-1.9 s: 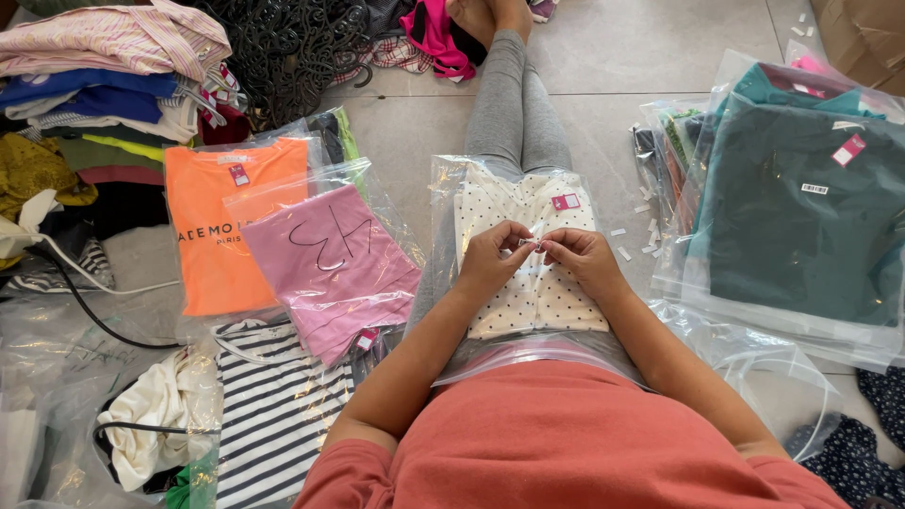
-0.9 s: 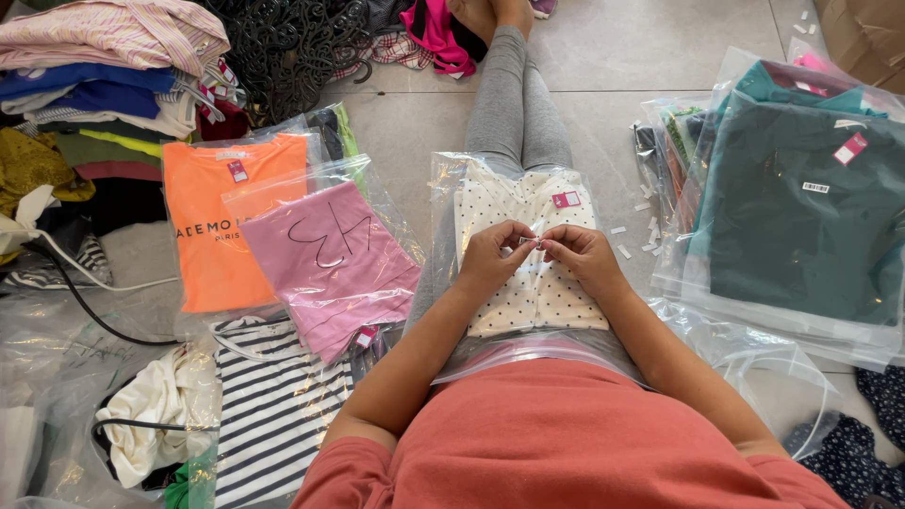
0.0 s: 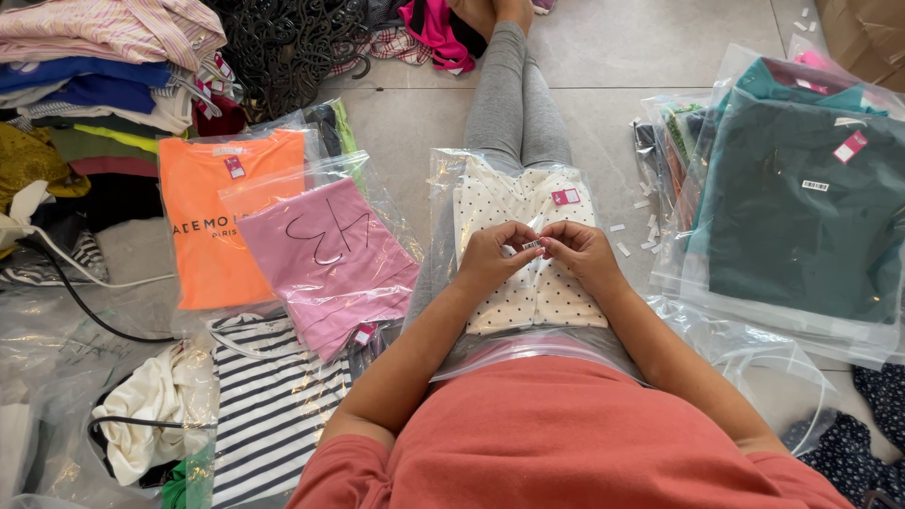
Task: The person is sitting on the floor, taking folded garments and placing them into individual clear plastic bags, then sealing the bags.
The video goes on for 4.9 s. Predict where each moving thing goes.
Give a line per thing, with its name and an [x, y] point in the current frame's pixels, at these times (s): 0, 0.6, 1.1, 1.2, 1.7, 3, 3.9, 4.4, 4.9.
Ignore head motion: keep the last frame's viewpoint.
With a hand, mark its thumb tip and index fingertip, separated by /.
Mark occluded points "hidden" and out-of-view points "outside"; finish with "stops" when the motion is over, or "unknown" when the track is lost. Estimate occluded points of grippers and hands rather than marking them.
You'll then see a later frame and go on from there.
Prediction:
left hand: [537, 250]/[535, 241] [535, 247]/[535, 240] [537, 248]/[537, 241] [536, 247]/[537, 240] [527, 243]/[538, 238] [532, 245]/[538, 238] [532, 246]/[534, 220] stops

